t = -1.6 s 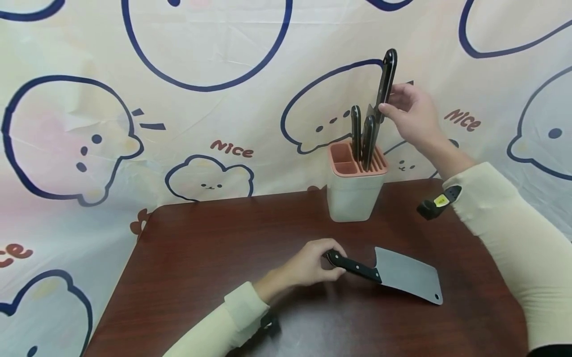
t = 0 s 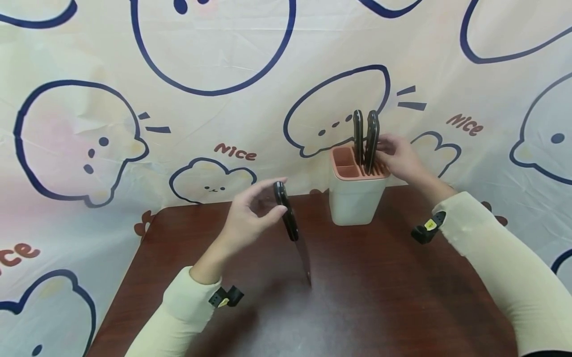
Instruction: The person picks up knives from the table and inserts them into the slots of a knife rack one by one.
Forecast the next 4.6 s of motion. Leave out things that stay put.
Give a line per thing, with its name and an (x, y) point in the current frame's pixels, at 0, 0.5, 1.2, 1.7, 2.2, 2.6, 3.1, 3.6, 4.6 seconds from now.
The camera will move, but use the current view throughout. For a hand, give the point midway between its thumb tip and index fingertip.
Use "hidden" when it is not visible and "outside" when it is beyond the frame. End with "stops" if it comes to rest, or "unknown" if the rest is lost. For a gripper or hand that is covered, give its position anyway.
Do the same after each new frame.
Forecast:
black-handled cleaver: (296, 239) (286, 233) (287, 227) (308, 208) (330, 192) (340, 187) (346, 186) (360, 189) (416, 164)
left hand: (281, 195) (273, 190) (275, 180) (297, 159) (320, 147) (330, 143) (337, 141) (336, 140) (333, 165)
right hand: (366, 145) (372, 145) (383, 155) (358, 164) (334, 169) (335, 171) (339, 171) (353, 173) (420, 140)

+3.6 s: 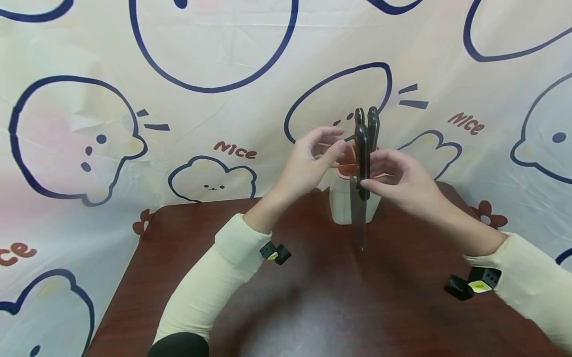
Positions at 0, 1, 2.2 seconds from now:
black-handled cleaver: (362, 188) (419, 163) (413, 99)
left hand: (339, 138) (334, 163) (334, 164)
right hand: (355, 172) (423, 139) (420, 72)

